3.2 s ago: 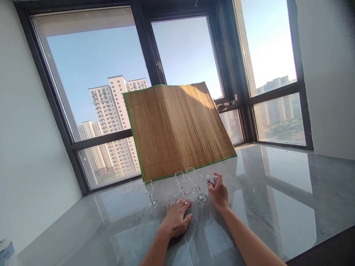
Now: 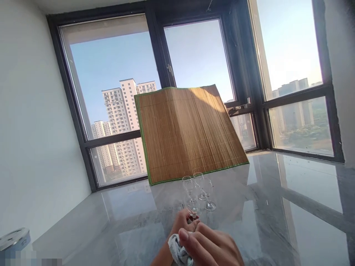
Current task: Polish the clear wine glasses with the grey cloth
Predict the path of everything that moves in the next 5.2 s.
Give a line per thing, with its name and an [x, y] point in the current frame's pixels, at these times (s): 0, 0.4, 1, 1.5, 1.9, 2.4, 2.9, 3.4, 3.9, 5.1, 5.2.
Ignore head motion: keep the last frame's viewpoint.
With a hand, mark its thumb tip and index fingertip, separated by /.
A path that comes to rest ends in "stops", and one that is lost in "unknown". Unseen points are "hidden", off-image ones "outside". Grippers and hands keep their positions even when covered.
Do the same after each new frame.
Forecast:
grey cloth: hidden [217, 199] [227, 185] [227, 186] [226, 187] [226, 187] [225, 187] [223, 188] stops
clear wine glass: [191, 211] [193, 215] [197, 213] [175, 205] [161, 198] [160, 197] stops
clear wine glass: [190, 194] [190, 194] [190, 194] [190, 194] [190, 194] [190, 194] [191, 195] [171, 205] [160, 206] stops
clear wine glass: [200, 185] [200, 185] [200, 185] [200, 185] [200, 185] [200, 185] [200, 185] [200, 185] [200, 185] [174, 193] [171, 193]
left hand: [202, 221]/[199, 219] [196, 225]/[195, 227] [201, 225]/[201, 219] [179, 212]/[179, 213] [163, 205]/[162, 208] [170, 212]/[167, 214] [202, 226]/[201, 210] [180, 236]/[181, 220] [160, 231]/[162, 223] [188, 208]/[182, 205] [186, 208]/[179, 205]

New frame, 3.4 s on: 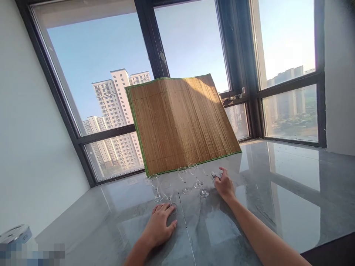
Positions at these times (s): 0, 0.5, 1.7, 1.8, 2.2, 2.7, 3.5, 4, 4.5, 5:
clear wine glass: [167, 194] [156, 196] stops
clear wine glass: [194, 176] [194, 176] [171, 183] [167, 183] stops
clear wine glass: [201, 181] [201, 181] [201, 181] [201, 181] [201, 181] [200, 181] [198, 179] [187, 186] [170, 195] [160, 203]
clear wine glass: [184, 180] [184, 180] [184, 180] [184, 180] [184, 180] [184, 180] [195, 173] [185, 181] [174, 191] [167, 194]
left hand: [176, 220]/[177, 206] [157, 217]/[160, 210] [183, 196]/[178, 193] [181, 196]/[175, 194] [200, 201]/[199, 194] [217, 203]/[211, 188] [215, 200]/[211, 187] [206, 213]/[201, 196] [189, 226]/[185, 206] [175, 234]/[172, 213]

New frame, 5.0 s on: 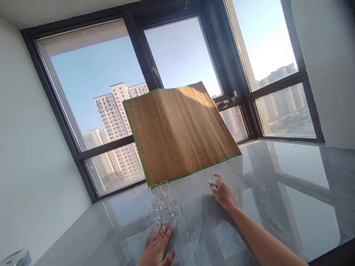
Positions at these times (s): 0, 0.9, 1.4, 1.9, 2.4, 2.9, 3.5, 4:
grey cloth: [213, 184] [211, 185] [210, 185] [209, 185] [196, 196] [203, 204] [203, 193] [196, 211]
clear wine glass: [161, 216] [151, 226] [158, 225] [190, 203] [188, 204] [190, 206] [186, 200] [187, 198]
left hand: [177, 250]/[173, 226] [146, 230]/[144, 238] [167, 226]/[165, 222] [190, 208]/[192, 214] [187, 212]/[190, 215] [185, 213]/[190, 214] [190, 207]/[192, 207] [195, 214]/[190, 197]
right hand: [216, 183]/[215, 176] [214, 186]/[211, 176] [214, 186]/[211, 177] [209, 185]/[209, 175] [194, 198]/[190, 184] [199, 198]/[194, 184] [200, 183]/[201, 176] [189, 205]/[189, 190]

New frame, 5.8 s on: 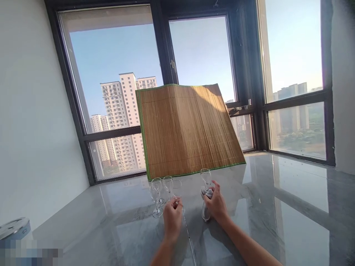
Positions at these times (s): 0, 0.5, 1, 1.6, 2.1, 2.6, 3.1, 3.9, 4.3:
grey cloth: [207, 202] [220, 183] [203, 194] [204, 193] [204, 189] [205, 200] [206, 206] [204, 200] [208, 199]
clear wine glass: [176, 199] [193, 203] stops
left hand: [181, 199]/[182, 205] [190, 210]/[192, 211] stops
right hand: [206, 193]/[211, 181] [212, 180]/[223, 173] [202, 183]/[201, 181] [201, 189]/[202, 180] [206, 191]/[202, 177] [203, 190]/[200, 185] [200, 198]/[201, 191] [204, 201]/[199, 187] [204, 191]/[202, 182]

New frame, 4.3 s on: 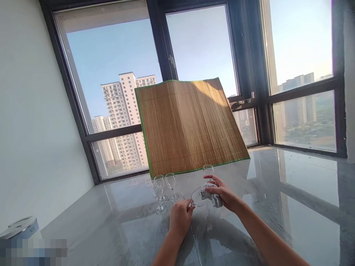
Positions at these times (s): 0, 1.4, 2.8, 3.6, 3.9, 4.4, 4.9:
grey cloth: [211, 195] [206, 193] [205, 194] [205, 194] [201, 204] [201, 215] [208, 204]
clear wine glass: [195, 199] [191, 196] [190, 197] [187, 198] [184, 197] [188, 198] [205, 191]
left hand: [191, 207]/[193, 208] [191, 201]/[193, 201] [191, 203]/[192, 201] [191, 199]/[191, 204] [188, 195]/[188, 203] [191, 199]/[189, 198] [174, 194]/[174, 189]
right hand: [207, 187]/[205, 178] [204, 192]/[202, 179] [203, 193]/[201, 180] [203, 193]/[201, 179] [202, 206]/[193, 190] [195, 209]/[190, 191] [205, 197]/[205, 187]

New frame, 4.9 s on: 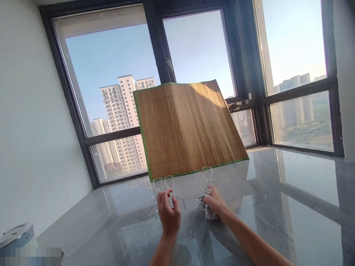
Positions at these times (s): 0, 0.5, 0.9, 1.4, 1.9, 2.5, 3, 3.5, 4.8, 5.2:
grey cloth: [207, 207] [212, 202] [213, 201] [214, 201] [217, 205] [189, 198] [192, 189] [190, 200] [192, 198] [194, 194]
clear wine glass: [157, 202] [157, 202] [157, 201] [157, 200] [158, 200] [167, 195] [177, 195] [179, 198] [190, 193] [193, 189]
clear wine glass: [204, 194] [212, 189] [214, 189] stops
left hand: [172, 197]/[172, 192] [157, 199]/[147, 196] [161, 199]/[155, 194] [163, 199]/[157, 195] [165, 200]/[156, 197] [169, 200]/[164, 191] [178, 208]/[180, 193] [181, 202]/[178, 192] [175, 198]/[171, 192] [176, 198]/[177, 196]
right hand: [204, 199]/[204, 189] [210, 194]/[213, 183] [211, 192]/[215, 182] [211, 192]/[218, 181] [215, 194]/[224, 184] [190, 199]/[194, 183] [193, 188]/[192, 176] [187, 196]/[186, 183] [191, 195]/[193, 183] [195, 191]/[200, 181]

